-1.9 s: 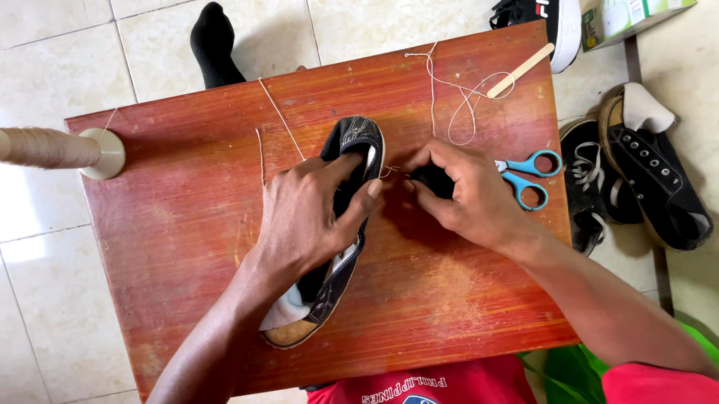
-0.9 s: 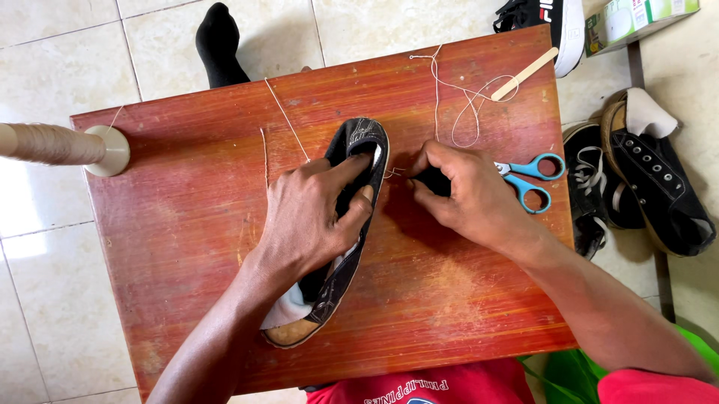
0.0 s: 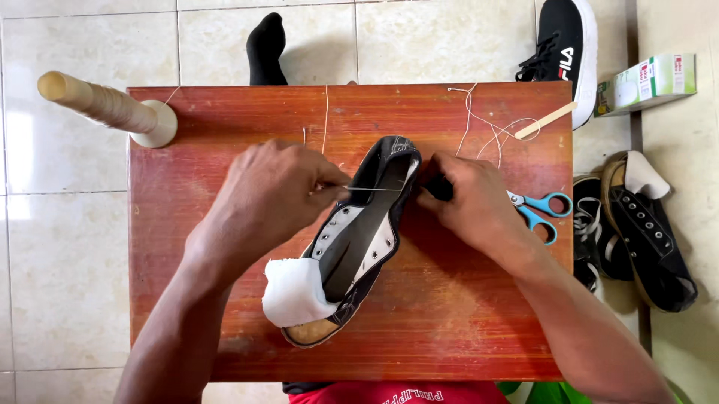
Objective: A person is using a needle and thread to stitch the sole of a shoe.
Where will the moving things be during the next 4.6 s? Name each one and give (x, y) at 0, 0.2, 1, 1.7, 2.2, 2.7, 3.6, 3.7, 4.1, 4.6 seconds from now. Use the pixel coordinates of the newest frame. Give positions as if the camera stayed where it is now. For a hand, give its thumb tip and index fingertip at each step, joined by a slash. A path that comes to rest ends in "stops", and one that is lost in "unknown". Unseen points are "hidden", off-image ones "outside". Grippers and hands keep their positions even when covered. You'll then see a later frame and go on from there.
black-handled stitching awl: (438, 186) (441, 187) (444, 188) (444, 188) (446, 190) (469, 185) (473, 190) (470, 185) (470, 184) (467, 198)
beige stitching thread: (371, 189) (361, 182) (392, 193) (362, 163) (361, 165) (430, 191) (426, 192) (425, 189) (425, 191) (424, 195)
left hand: (346, 190)/(347, 192) (326, 179)/(325, 159) (399, 216)/(389, 222) (389, 194)/(394, 194) (379, 197)/(394, 187) (386, 199)/(395, 186) (380, 197)/(393, 190) (379, 196)/(393, 188) (380, 198)/(398, 185) (380, 195)/(398, 186)
right hand: (425, 197)/(425, 187) (429, 198)/(431, 188) (429, 200)/(428, 188) (420, 199)/(429, 181) (425, 197)/(431, 180) (432, 200)/(461, 188) (433, 199)/(442, 202) (432, 200)/(436, 200) (430, 196)/(436, 196) (425, 218)/(423, 213)

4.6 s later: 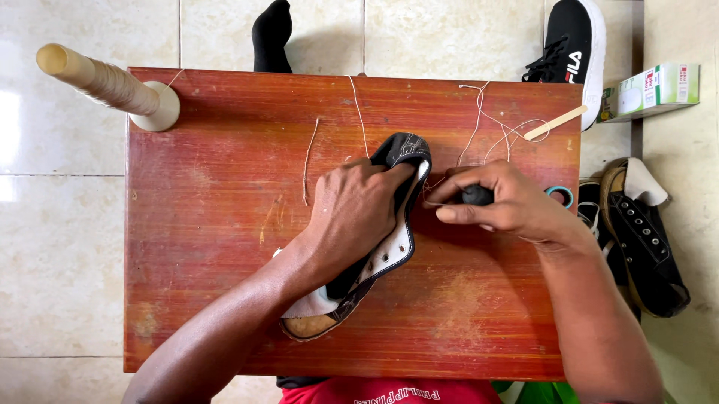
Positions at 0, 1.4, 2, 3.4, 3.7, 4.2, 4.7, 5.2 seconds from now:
black-handled stitching awl: (475, 195) (536, 189) (546, 191) (498, 203) (519, 173) (507, 188) (552, 150) (507, 170)
beige stitching thread: (430, 191) (445, 191) (461, 189) (455, 195) (461, 188) (454, 190) (475, 167) (442, 185)
left hand: (386, 189)/(404, 180) (411, 189)/(416, 181) (445, 213)/(444, 207) (444, 207)/(440, 205) (447, 209)/(441, 206) (446, 210)/(441, 205) (449, 307)/(439, 305) (421, 174)/(409, 180)
right hand: (432, 214)/(429, 209) (507, 186)/(475, 179) (527, 160)/(486, 148) (449, 204)/(448, 190) (475, 166)/(479, 166) (458, 190)/(459, 185) (536, 145)/(540, 145) (465, 158)/(470, 150)

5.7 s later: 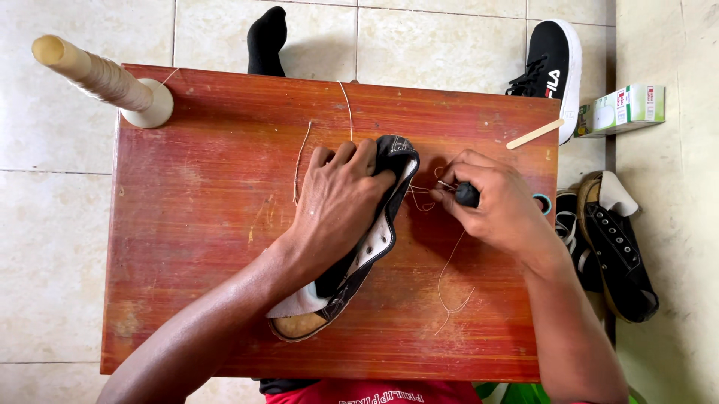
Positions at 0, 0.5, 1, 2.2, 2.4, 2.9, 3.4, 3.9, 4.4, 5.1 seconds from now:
black-handled stitching awl: (465, 194) (491, 180) (474, 183) (497, 180) (498, 182) (503, 182) (476, 177) (456, 192) (455, 189) (440, 182)
beige stitching thread: (425, 193) (429, 203) (428, 194) (443, 179) (444, 177) (454, 187) (432, 199) stops
left hand: (383, 187)/(386, 186) (386, 200)/(384, 193) (300, 160)/(292, 150) (381, 190)/(391, 185) (383, 186)/(388, 186) (382, 194)/(393, 186) (382, 187)/(391, 182) (384, 194)/(394, 179) (385, 194)/(394, 180) (391, 197)/(403, 176)
right hand: (433, 194)/(444, 192) (450, 180)/(453, 188) (439, 188)/(447, 192) (458, 185)/(465, 187) (458, 187)/(464, 191) (457, 184)/(463, 191) (456, 168)/(452, 168) (429, 194)/(442, 185) (432, 190)/(430, 176) (429, 189)/(440, 183)

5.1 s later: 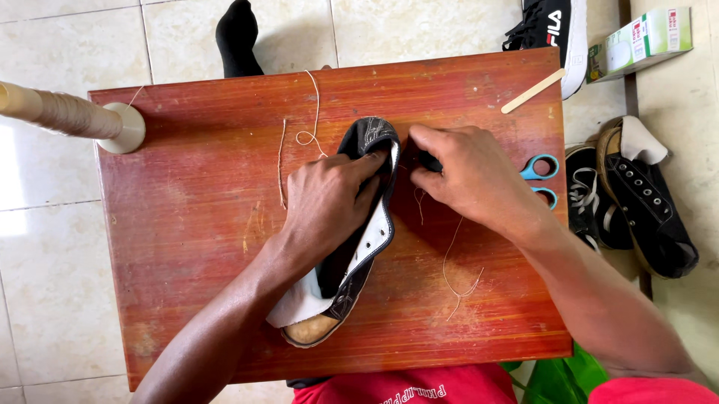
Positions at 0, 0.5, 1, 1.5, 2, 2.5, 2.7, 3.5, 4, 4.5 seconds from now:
black canvas sneaker with white tongue: (345, 236) (336, 234) (330, 242) (330, 242) (330, 242) (330, 242) (330, 242) (343, 238) stops
black-handled stitching awl: (427, 160) (416, 150) (420, 152) (419, 157) (418, 154) (419, 154) (420, 153) (422, 157) stops
beige stitching thread: (418, 196) (418, 196) (355, 191) (337, 181) (270, 139) (287, 129) (300, 136) (330, 153) (334, 154) (414, 197)
left hand: (375, 184)/(387, 160) (365, 182)/(374, 177) (345, 218)/(328, 213) (289, 199)/(286, 189) (344, 174)/(349, 185) (346, 186)/(344, 197) (370, 211)/(365, 207) (359, 181)/(367, 172) stops
right hand: (416, 170)/(427, 162) (399, 168)/(404, 153) (401, 168)/(411, 157) (398, 176)/(403, 161) (416, 177)/(411, 171) (416, 177)/(413, 166) (415, 175)/(410, 160) (406, 178)/(410, 162) (400, 176)/(409, 164) (405, 181)/(417, 158)

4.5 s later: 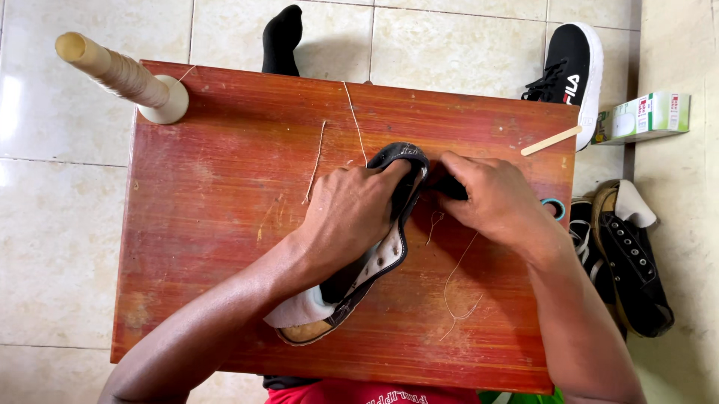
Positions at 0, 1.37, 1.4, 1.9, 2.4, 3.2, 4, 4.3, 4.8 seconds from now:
black canvas sneaker with white tongue: (357, 244) (358, 244) (357, 244) (358, 245) (360, 242) (372, 239) (369, 241) (361, 243) (352, 242)
black-handled stitching awl: (449, 185) (464, 180) (468, 178) (474, 172) (469, 171) (468, 185) (470, 171) (457, 191) (489, 184)
beige stitching thread: (435, 217) (437, 204) (437, 204) (433, 199) (430, 199) (451, 248) (439, 195) (450, 242) (433, 179)
left hand: (385, 195)/(396, 182) (383, 195)/(400, 179) (383, 195)/(401, 178) (371, 194)/(399, 170) (374, 188)/(386, 177) (383, 180)/(391, 180) (384, 182)/(388, 178) (375, 186)/(381, 177) (372, 181)/(377, 172)
right hand: (430, 200)/(444, 181) (439, 195)/(447, 195) (441, 194)/(448, 194) (438, 167)/(443, 174) (442, 164)/(446, 167) (458, 158)/(463, 159) (450, 180)/(450, 178) (442, 198)/(447, 209) (460, 171)/(466, 181)

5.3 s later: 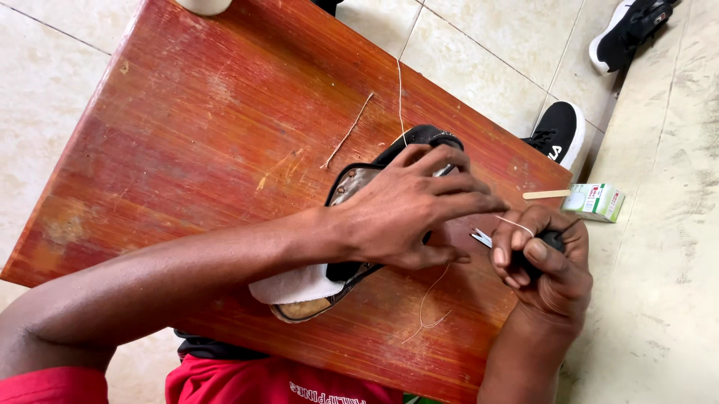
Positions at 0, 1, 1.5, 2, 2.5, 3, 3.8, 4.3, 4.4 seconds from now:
black-handled stitching awl: (545, 247) (520, 237) (512, 233) (499, 232) (499, 236) (536, 212) (565, 202) (512, 209) (497, 212)
beige stitching thread: (508, 221) (460, 219) (460, 219) (460, 218) (460, 217) (474, 212) (485, 202) (453, 234) (455, 236)
left hand: (473, 260)/(504, 200) (460, 232)/(451, 226) (461, 230)/(454, 223) (461, 231)/(452, 223) (460, 233)/(455, 224) (465, 229)/(453, 224) (465, 227)/(450, 221) (461, 320)/(438, 325) (443, 334)/(427, 340)
right hand: (533, 246)/(517, 246) (461, 236)/(471, 222) (462, 228)/(467, 230) (460, 228)/(474, 234) (449, 231)/(462, 231) (495, 194)/(502, 194) (539, 184)/(548, 202) (479, 193)/(479, 192) (461, 199)/(462, 208)

